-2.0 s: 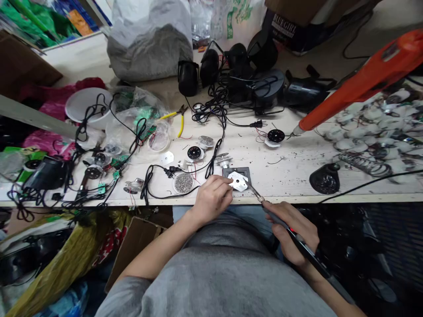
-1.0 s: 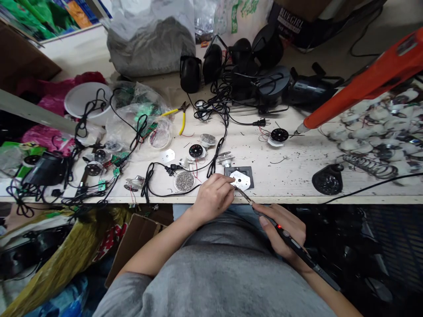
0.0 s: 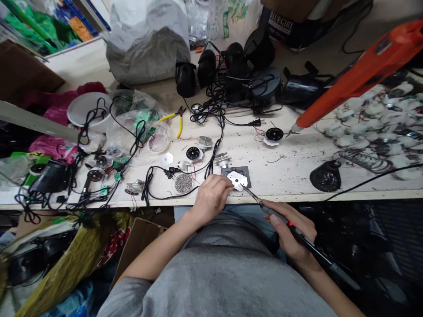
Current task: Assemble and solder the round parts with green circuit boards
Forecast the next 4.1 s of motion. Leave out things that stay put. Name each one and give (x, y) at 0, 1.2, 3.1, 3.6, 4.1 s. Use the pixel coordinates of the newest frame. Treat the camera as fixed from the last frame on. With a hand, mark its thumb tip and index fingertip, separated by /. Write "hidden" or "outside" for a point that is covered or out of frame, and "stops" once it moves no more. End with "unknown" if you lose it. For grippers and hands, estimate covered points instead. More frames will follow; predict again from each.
left hand: (232, 187)/(233, 188) (232, 189)/(232, 190) (223, 191)/(228, 188) (164, 220)/(167, 223) (151, 175)/(160, 170)

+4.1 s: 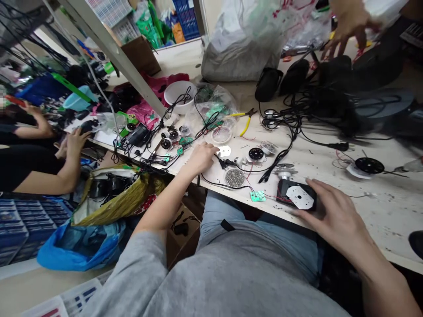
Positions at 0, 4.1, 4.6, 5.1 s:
left hand: (207, 157)/(215, 156) outside unknown

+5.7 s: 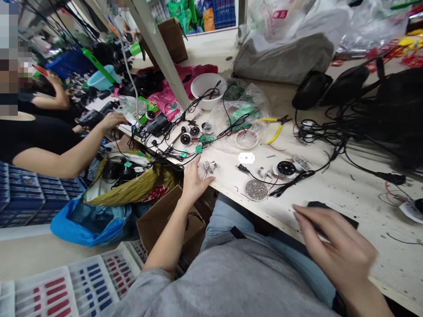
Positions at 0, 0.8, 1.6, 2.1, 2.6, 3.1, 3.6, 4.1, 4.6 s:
small white motor assembly: (210, 167) (209, 170) (208, 204) (201, 196) (195, 190) (228, 137) (231, 153) stops
black power cord with green board and round plate: hidden hidden hidden hidden hidden hidden hidden (120, 175) (38, 146)
left hand: (211, 177)/(201, 156) (185, 186)/(179, 179) (205, 192)/(207, 191) (181, 185)/(186, 181) (199, 188)/(202, 191) (190, 132)/(194, 128) (176, 138)/(178, 141) (127, 172)/(126, 175) (13, 134)/(20, 137)
right hand: (296, 209)/(288, 206) (216, 169)/(211, 168) (209, 209)/(208, 202) (196, 203)/(193, 188) (188, 197)/(190, 190) (218, 139)/(225, 132) (225, 155)/(228, 151) (235, 158)/(245, 155) (251, 179)/(255, 173)

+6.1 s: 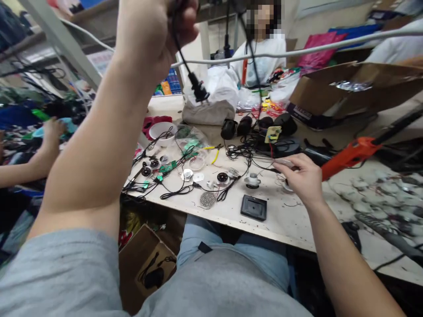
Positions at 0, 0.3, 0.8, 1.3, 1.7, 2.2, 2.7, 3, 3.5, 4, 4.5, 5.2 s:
orange electric screwdriver: (349, 157) (349, 157) (349, 157) (349, 157) (349, 157) (349, 157) (349, 157) (349, 157) (349, 157) (336, 169) (318, 187) (312, 188)
motor assembly with round clear lens: (252, 180) (252, 180) (252, 180) (252, 180) (252, 180) (249, 186) (257, 198) (258, 201) (256, 204) (255, 207) stops
black power cord with green board and round plate: (188, 53) (205, 102) (210, 152) (217, 156) stops
right hand: (274, 160)/(274, 161) (274, 168)/(274, 169) (275, 171)/(268, 168) (260, 171)/(257, 166) (251, 170)/(250, 164) (255, 187)/(252, 182) (267, 200)/(258, 197) (268, 209)/(259, 205) (326, 195)/(346, 190) unknown

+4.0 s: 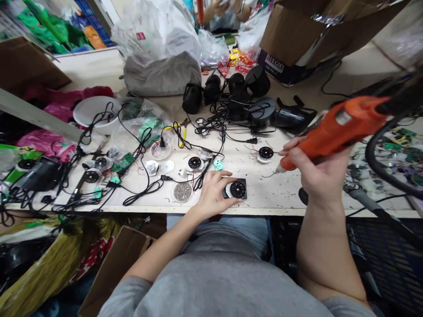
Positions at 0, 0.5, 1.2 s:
orange electric screwdriver: (325, 143) (317, 184) (305, 182)

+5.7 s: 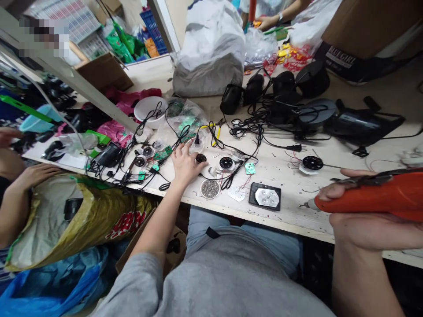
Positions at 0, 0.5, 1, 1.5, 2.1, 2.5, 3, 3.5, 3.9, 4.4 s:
orange electric screwdriver: (380, 195) (418, 184) outside outside (408, 201) (394, 195) (383, 188) (385, 188) (369, 189) (359, 191)
motor assembly with round clear lens: (267, 197) (268, 196) (266, 196) (266, 196) (266, 194) (265, 193) (261, 195) (259, 190) (261, 192) (260, 194)
left hand: (207, 162)/(199, 156) (265, 194)/(263, 178) (298, 187)/(297, 189) (291, 195)/(286, 186) (269, 207)/(280, 189) (269, 207)/(278, 188) (255, 200)/(269, 192) (266, 205)/(258, 184) (268, 202)/(262, 188) (255, 199)/(261, 190)
right hand: outside/(366, 173) outside/(360, 168) outside/(375, 159) outside/(374, 169) outside/(357, 180) outside/(355, 176) outside/(339, 171) outside/(334, 170) outside/(328, 173) (420, 209)/(319, 175)

